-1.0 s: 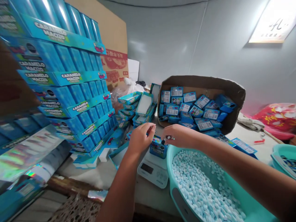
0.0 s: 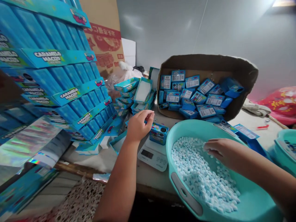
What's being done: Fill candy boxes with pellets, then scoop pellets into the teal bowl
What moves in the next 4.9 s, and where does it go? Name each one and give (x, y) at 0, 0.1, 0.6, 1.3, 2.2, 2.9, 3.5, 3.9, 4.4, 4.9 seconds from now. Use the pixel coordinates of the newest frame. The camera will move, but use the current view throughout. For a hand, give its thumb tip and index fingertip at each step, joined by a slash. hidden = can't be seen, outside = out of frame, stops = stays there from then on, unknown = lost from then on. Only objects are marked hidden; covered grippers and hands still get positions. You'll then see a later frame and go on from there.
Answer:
blue candy box: (159, 134) (159, 134) (159, 134) (169, 128) (175, 126) (157, 126) (158, 131) (158, 131) (158, 131) (147, 134)
left hand: (153, 115)/(154, 114) (153, 115)/(154, 113) (153, 115)/(153, 114) (165, 131)/(173, 130) (177, 134)/(184, 133) (159, 129)/(157, 120) (150, 113)/(151, 111) (144, 110)/(147, 110) (154, 119)/(157, 113) (160, 139)/(150, 130)
right hand: (209, 151)/(207, 158) (209, 148)/(207, 155) (205, 148)/(198, 151) (188, 127)/(181, 131) (192, 126)/(187, 129) (186, 129)/(179, 126) (181, 144)/(175, 135) (177, 158)/(172, 139) (176, 157)/(171, 140) (176, 160)/(170, 146)

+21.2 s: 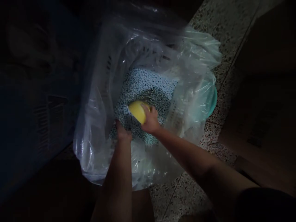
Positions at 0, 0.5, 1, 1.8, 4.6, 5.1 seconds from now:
yellow scoop bowl: (138, 111) (137, 108) (147, 127) (186, 134) (130, 90) (139, 113)
right hand: (142, 124)/(142, 105) (142, 120)/(137, 103) (150, 135)/(155, 119) (203, 145)/(192, 114) (134, 106)/(140, 89) unknown

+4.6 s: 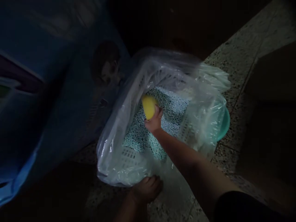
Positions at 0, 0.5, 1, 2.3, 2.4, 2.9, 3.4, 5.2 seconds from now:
yellow scoop bowl: (149, 107) (155, 126) (163, 157) (235, 137) (235, 137) (254, 128) outside (144, 139)

